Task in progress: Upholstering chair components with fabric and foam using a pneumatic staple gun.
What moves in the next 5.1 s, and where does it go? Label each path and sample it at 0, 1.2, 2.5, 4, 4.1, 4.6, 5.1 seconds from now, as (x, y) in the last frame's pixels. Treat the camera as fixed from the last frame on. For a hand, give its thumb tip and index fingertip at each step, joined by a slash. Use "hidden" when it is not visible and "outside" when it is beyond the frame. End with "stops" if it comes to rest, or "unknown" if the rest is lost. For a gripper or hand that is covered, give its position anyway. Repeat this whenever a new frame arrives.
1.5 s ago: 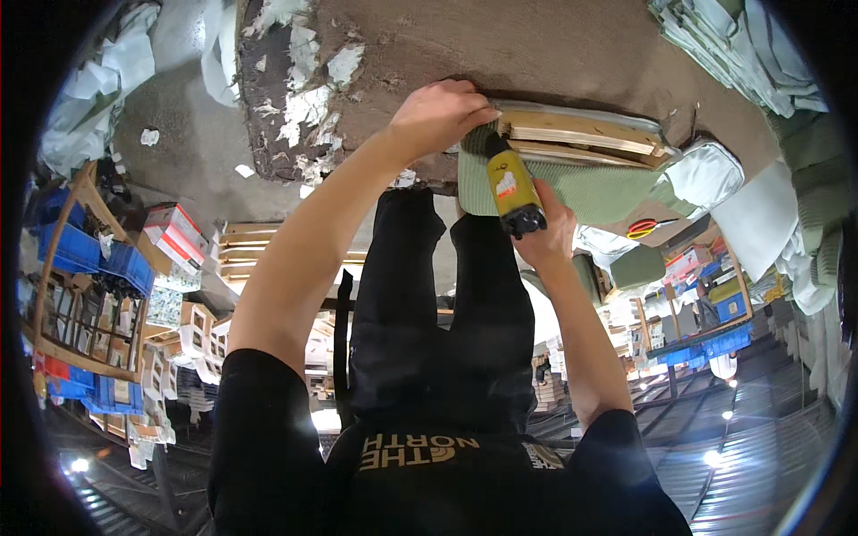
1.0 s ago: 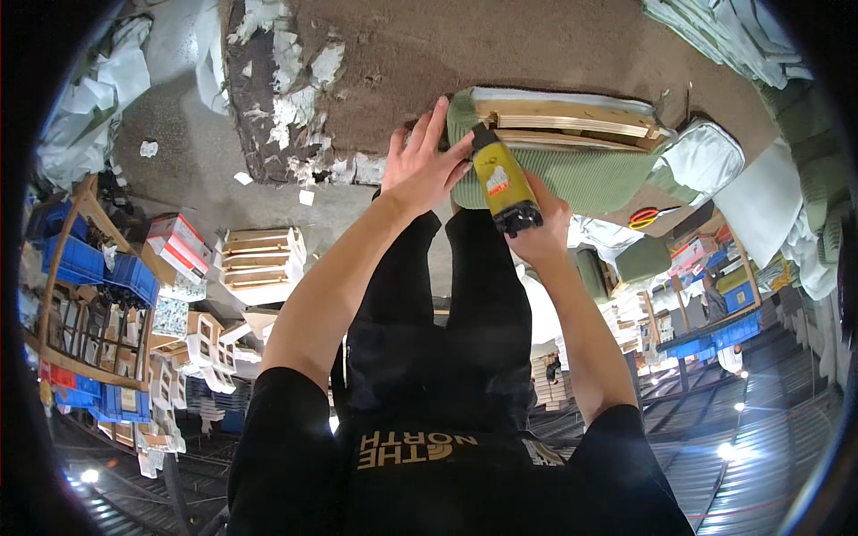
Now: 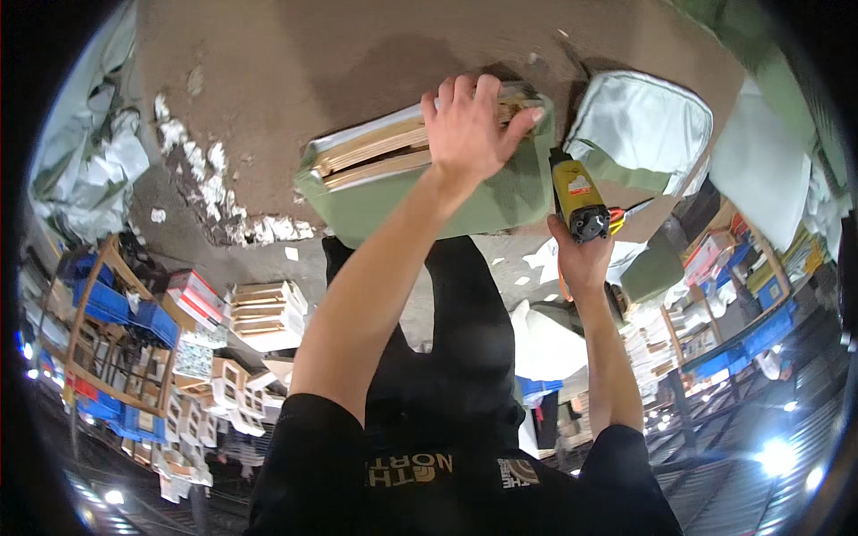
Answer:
green ribbed upholstered chair panel: (418, 172) (434, 165) (428, 170) (375, 273) stops
yellow pneumatic staple gun: (579, 198) (567, 165) (592, 149) (574, 159) stops
left hand: (521, 110)/(489, 92) (526, 96)/(520, 88) (337, 221)/(316, 215) (365, 223)/(351, 222) (369, 219)/(353, 225) (379, 195)/(365, 215) (375, 186)/(366, 207)
right hand: (550, 218)/(564, 217) (552, 185)/(564, 169) (576, 173)/(610, 148) (394, 220)/(404, 211) (386, 218)/(400, 212) (381, 196)/(396, 205) (381, 188)/(393, 197)

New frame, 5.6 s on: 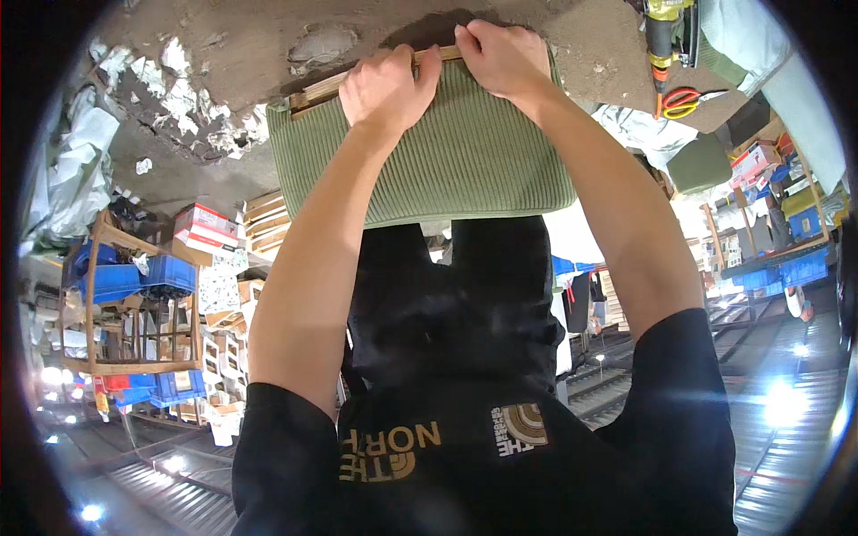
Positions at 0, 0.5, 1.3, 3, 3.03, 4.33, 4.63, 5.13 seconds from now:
green ribbed upholstered chair panel: (426, 141) (436, 145) (446, 135) (391, 147) (390, 147) (371, 158) (359, 161) (361, 158)
yellow pneumatic staple gun: (668, 27) (668, 27) (668, 27) (525, 121) (520, 122) (468, 121) stops
left hand: (432, 54)/(404, 72) (468, 88)/(430, 66) (465, 85)/(423, 76) (473, 72)/(447, 69) (473, 72)/(446, 69) (360, 101)/(339, 104) (355, 94)/(342, 99) (349, 72)/(337, 98)
right hand: (459, 34)/(473, 47) (455, 42)/(469, 52) (624, 48)/(665, 35) (511, 101)/(519, 126) (505, 102)/(514, 127) (445, 111)/(469, 132) (444, 113)/(467, 137) (444, 110)/(466, 129)

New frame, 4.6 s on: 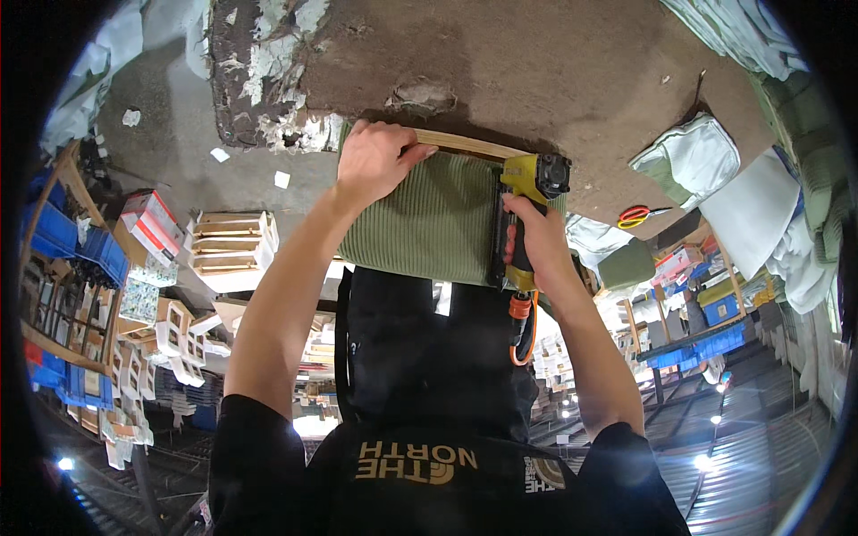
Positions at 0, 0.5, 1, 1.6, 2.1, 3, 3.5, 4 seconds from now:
green ribbed upholstered chair panel: (449, 212) (447, 210) (439, 210) (428, 208) (419, 210) (408, 207) (406, 207) (452, 209)
yellow pneumatic staple gun: (527, 209) (526, 207) (523, 205) (474, 194) (452, 188) (429, 177) (393, 166) (609, 150)
left hand: (432, 151)/(410, 149) (428, 129)/(402, 146) (429, 118)/(405, 133) (412, 128)/(414, 132) (429, 132)/(401, 139) (413, 110)/(397, 104) (317, 206)/(311, 192) (382, 251)/(341, 204)
right hand: (507, 197)/(510, 220) (507, 195)/(510, 214) (505, 190)/(506, 207) (456, 179)/(462, 203) (429, 180)/(438, 201) (404, 170)/(417, 196) (370, 152)/(388, 179) (582, 147)/(595, 151)

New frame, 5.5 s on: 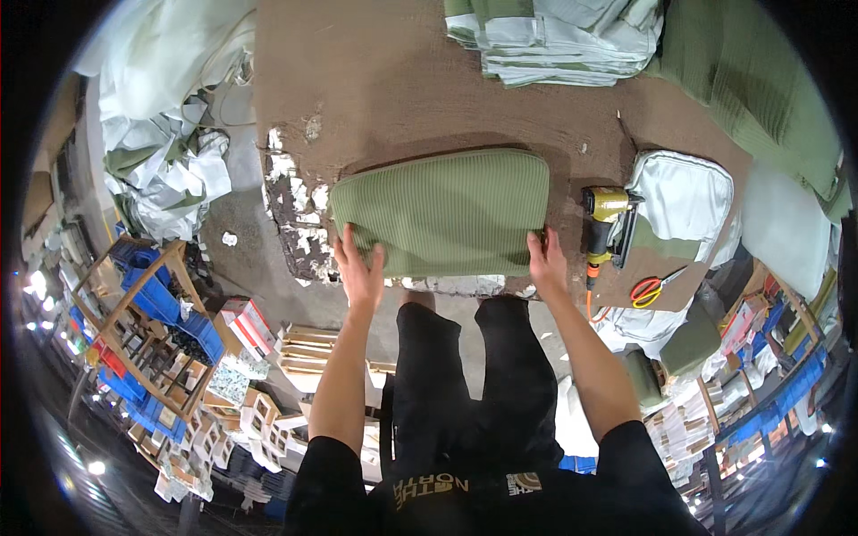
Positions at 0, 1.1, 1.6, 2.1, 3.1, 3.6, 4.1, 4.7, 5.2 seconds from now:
green ribbed upholstered chair panel: (442, 214) (418, 313) (448, 325) (450, 325) (452, 330) (465, 325) (511, 300) (510, 298) (500, 303)
left hand: (380, 248)/(347, 226) (427, 356)/(429, 346) (450, 376)/(444, 363) (449, 389)/(443, 378) (528, 344)/(539, 319) (526, 374)/(545, 346) (522, 330)/(534, 289) (517, 350)/(531, 294) (521, 348)/(526, 293)
right hand: (531, 236)/(546, 227) (469, 364)/(468, 350) (472, 377)/(484, 365) (475, 389)/(483, 382) (487, 393)/(494, 392) (550, 345)/(533, 348) (538, 329)/(533, 330) (533, 336)/(536, 342) (594, 257)/(608, 250)

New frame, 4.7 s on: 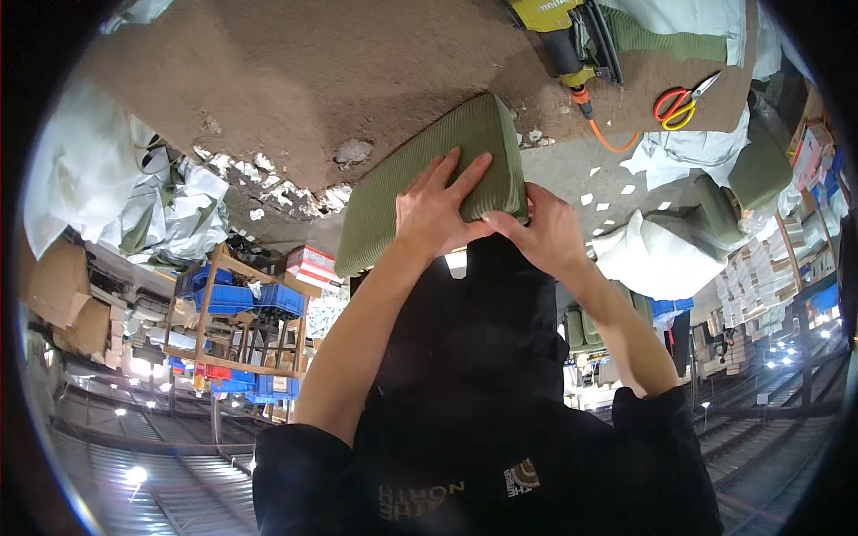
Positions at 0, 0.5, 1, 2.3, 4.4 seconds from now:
green ribbed upholstered chair panel: (432, 181) (428, 186) (415, 198) (417, 206) (508, 228)
yellow pneumatic staple gun: (568, 33) (568, 33) (566, 32) (501, 279) (568, 259)
left hand: (496, 225)/(487, 155) (498, 223)/(478, 156) (499, 207)/(463, 151) (484, 234)/(482, 170) (496, 309)/(486, 305)
right hand: (495, 210)/(519, 209) (557, 80)/(580, 64) (551, 42)/(588, 23) (483, 289)/(502, 271) (515, 275)/(525, 282)

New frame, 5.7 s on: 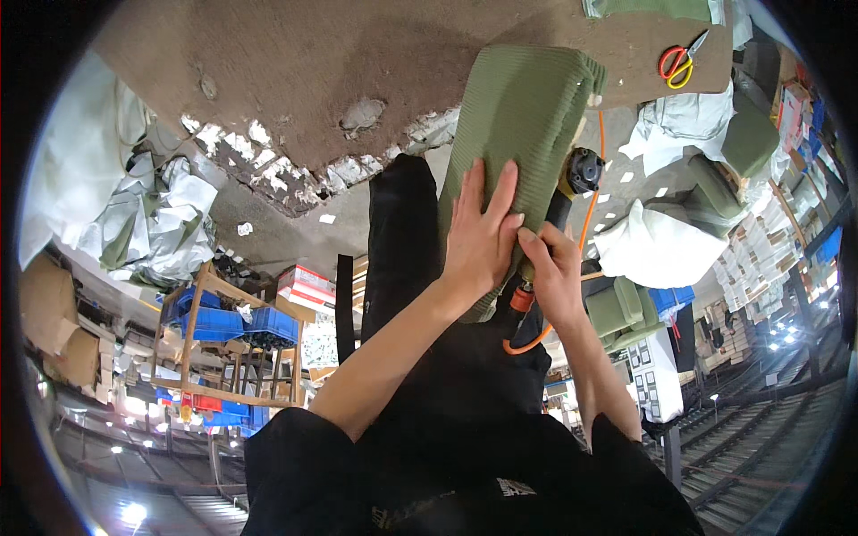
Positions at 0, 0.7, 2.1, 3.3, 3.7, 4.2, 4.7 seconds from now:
green ribbed upholstered chair panel: (516, 167) (513, 166) (548, 161) (548, 149) (524, 170) (476, 174) (464, 169)
yellow pneumatic staple gun: (568, 194) (602, 224) (624, 223) (620, 213) (604, 215) (535, 212) (528, 209)
left hand: (516, 219)/(509, 166) (521, 238)/(503, 183) (538, 284)/(511, 248) (534, 263)/(501, 227) (446, 201)/(455, 195) (441, 264)/(444, 222) (479, 295)/(462, 249)
right hand: (523, 237)/(518, 236) (582, 251)/(596, 229) (561, 269)/(589, 273) (551, 258)/(565, 263) (548, 279)/(547, 293) (473, 297)/(478, 283) (516, 286)/(528, 263)

